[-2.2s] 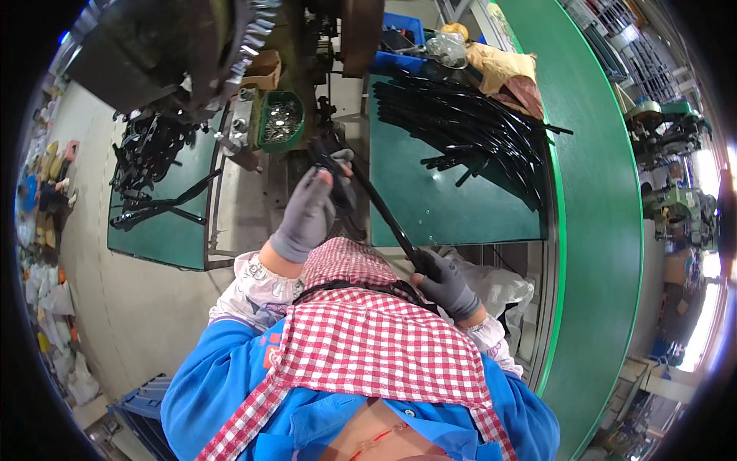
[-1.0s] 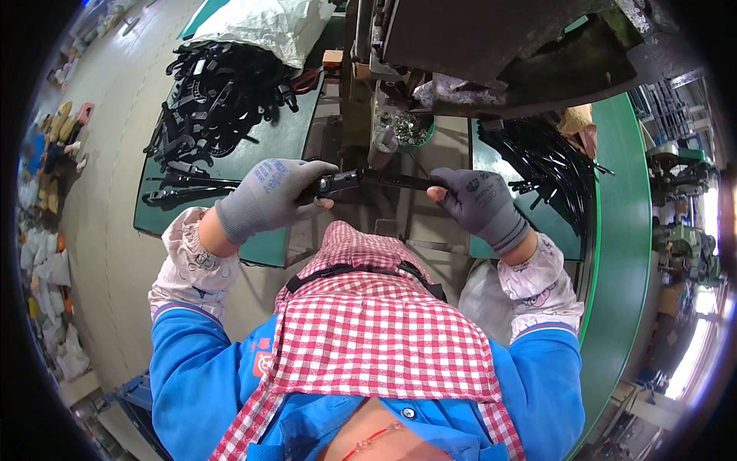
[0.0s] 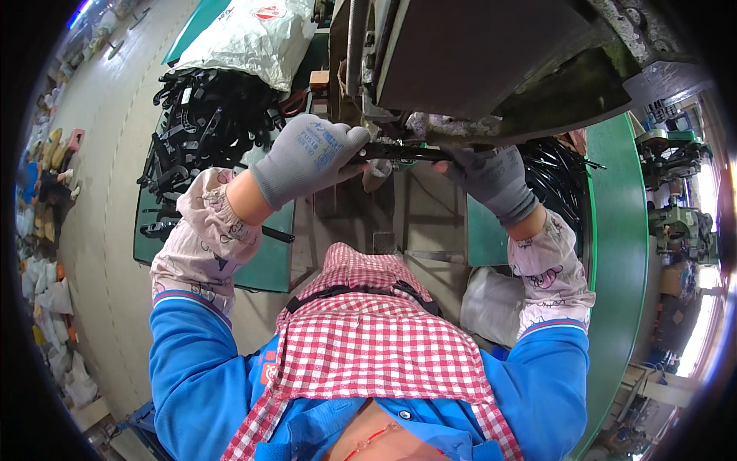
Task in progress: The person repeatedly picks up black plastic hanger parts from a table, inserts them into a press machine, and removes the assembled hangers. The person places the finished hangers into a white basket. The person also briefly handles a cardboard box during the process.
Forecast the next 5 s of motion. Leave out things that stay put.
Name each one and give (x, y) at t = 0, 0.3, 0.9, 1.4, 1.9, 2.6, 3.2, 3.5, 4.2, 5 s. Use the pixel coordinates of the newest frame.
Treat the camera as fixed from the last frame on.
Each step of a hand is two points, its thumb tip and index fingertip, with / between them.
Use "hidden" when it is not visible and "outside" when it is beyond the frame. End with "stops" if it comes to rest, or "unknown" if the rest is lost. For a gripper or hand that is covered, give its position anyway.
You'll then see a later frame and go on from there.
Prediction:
bent black metal tube: (433, 154) (428, 160) (424, 170) (423, 208) (260, 236) (243, 220) stops
curved black plastic bracket: (366, 151) (372, 145) (369, 144) (359, 126) (166, 238) (159, 224) stops
bent black metal tube: hidden hidden hidden hidden hidden hidden hidden hidden (502, 190) (412, 170)
curved black plastic bracket: hidden hidden hidden hidden hidden (185, 187) (205, 223) (326, 269) (416, 217) (366, 172)
left hand: (355, 167)/(358, 139) (361, 163)/(359, 138) (353, 149)/(361, 128) (459, 229)/(462, 233) (241, 221)/(247, 223) (193, 198)/(195, 194) (195, 197)/(199, 187) (317, 229)/(335, 227) (427, 238)/(420, 201) (351, 188)/(359, 154)
right hand: (436, 168)/(444, 141) (428, 170)/(433, 157) (427, 187)/(434, 180) (405, 137)/(413, 139) (412, 142)/(415, 137) (400, 156)/(391, 147) (445, 150)/(454, 136) (514, 161)/(518, 151) (496, 194)/(493, 172) (407, 180)/(414, 161)

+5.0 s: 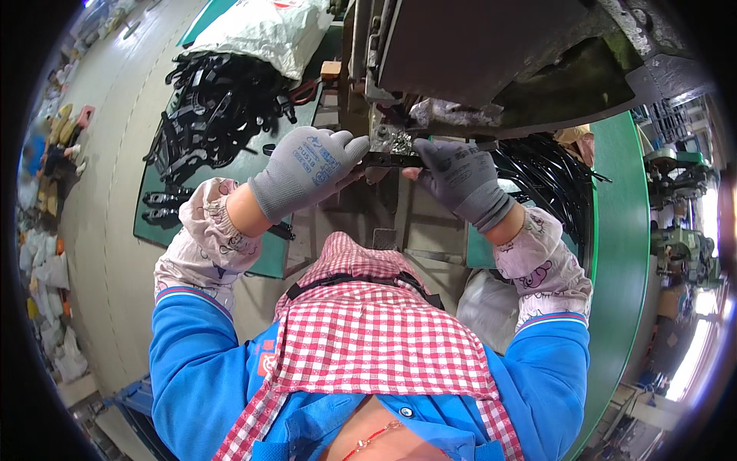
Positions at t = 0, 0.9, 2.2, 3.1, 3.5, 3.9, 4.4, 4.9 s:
bent black metal tube: (415, 161) (417, 149) (400, 198) (229, 200) stops
curved black plastic bracket: (368, 159) (380, 139) (332, 117) (158, 200) stops
bent black metal tube: hidden hidden hidden hidden hidden hidden (526, 183) (486, 194)
curved black plastic bracket: hidden hidden hidden (183, 163) (189, 177) (285, 205) (387, 254) (418, 211)
left hand: (353, 175)/(363, 143) (367, 151)/(365, 133) (427, 238)/(435, 240) (200, 158)/(192, 158) (190, 168)/(186, 171) (289, 209)/(277, 190) (369, 257)/(364, 247) (391, 228)/(388, 194)
right hand: (409, 172)/(418, 153) (397, 156)/(406, 146) (420, 137)/(427, 129) (425, 153)/(430, 142) (395, 143)/(386, 137) (402, 138)/(404, 130) (526, 181)/(526, 174) (479, 197)/(476, 179)

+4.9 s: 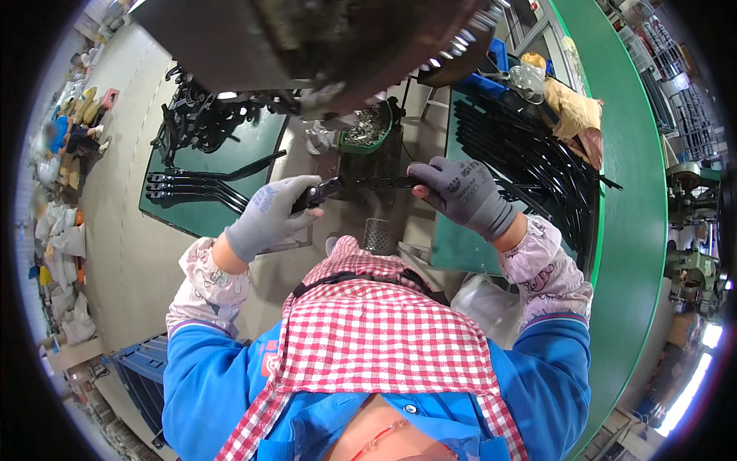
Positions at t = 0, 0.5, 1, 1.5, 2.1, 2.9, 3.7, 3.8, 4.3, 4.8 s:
bent black metal tube: (409, 182) (329, 170) (343, 130) (353, 138) (382, 198) (212, 181) (242, 177) stops
curved black plastic bracket: (313, 196) (296, 174) (315, 129) (321, 125) (351, 131) (176, 165) (170, 172) stops
curved black plastic bracket: hidden hidden hidden hidden hidden hidden (268, 85) (271, 92) (288, 228) (383, 248)
left hand: (317, 214)/(317, 180) (277, 191)/(277, 160) (291, 144)/(294, 118) (295, 138)/(303, 115) (323, 189)/(328, 166) (223, 171)/(227, 180) (272, 105)/(272, 84) (270, 108)/(269, 87) (236, 229)/(276, 215) (381, 266)/(387, 239)
right hand: (419, 188)/(418, 167) (350, 179)/(353, 156) (354, 146)/(350, 114) (351, 149)/(376, 137) (375, 121)/(388, 115) (393, 133)/(401, 128) (341, 142)/(343, 137) (338, 141)/(341, 136) (339, 191)/(332, 186) (418, 207)/(420, 197)

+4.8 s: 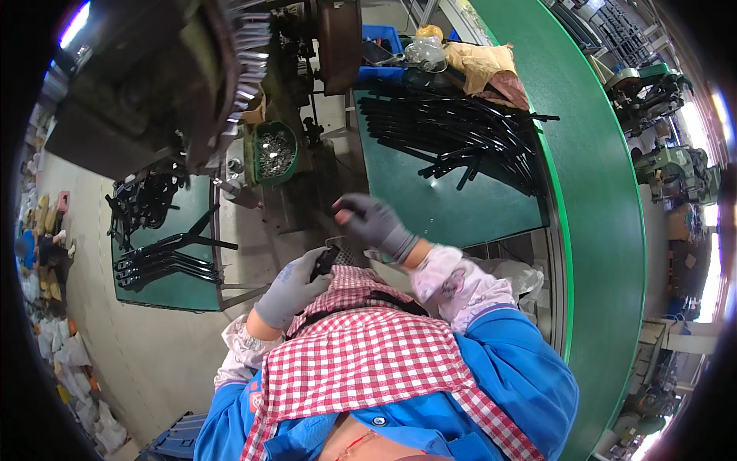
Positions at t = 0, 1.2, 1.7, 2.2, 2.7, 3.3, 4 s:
bent black metal tube: hidden (318, 201) (259, 212) (236, 169) (262, 161) (329, 214) (174, 241)
curved black plastic bracket: (325, 263) (236, 239) (182, 239) (169, 187) (182, 183) (220, 139) (107, 249)
left hand: (327, 280)/(326, 253) (261, 257)/(251, 222) (218, 250)/(210, 227) (211, 191)/(204, 169) (215, 188)/(211, 173) (269, 230)/(277, 218) (166, 228)/(177, 228)
right hand: (342, 213)/(343, 203) (326, 208)/(332, 188) (260, 216)/(272, 201) (237, 179)/(237, 150) (252, 172)/(275, 156) (290, 150)/(297, 145) (309, 152)/(317, 144)

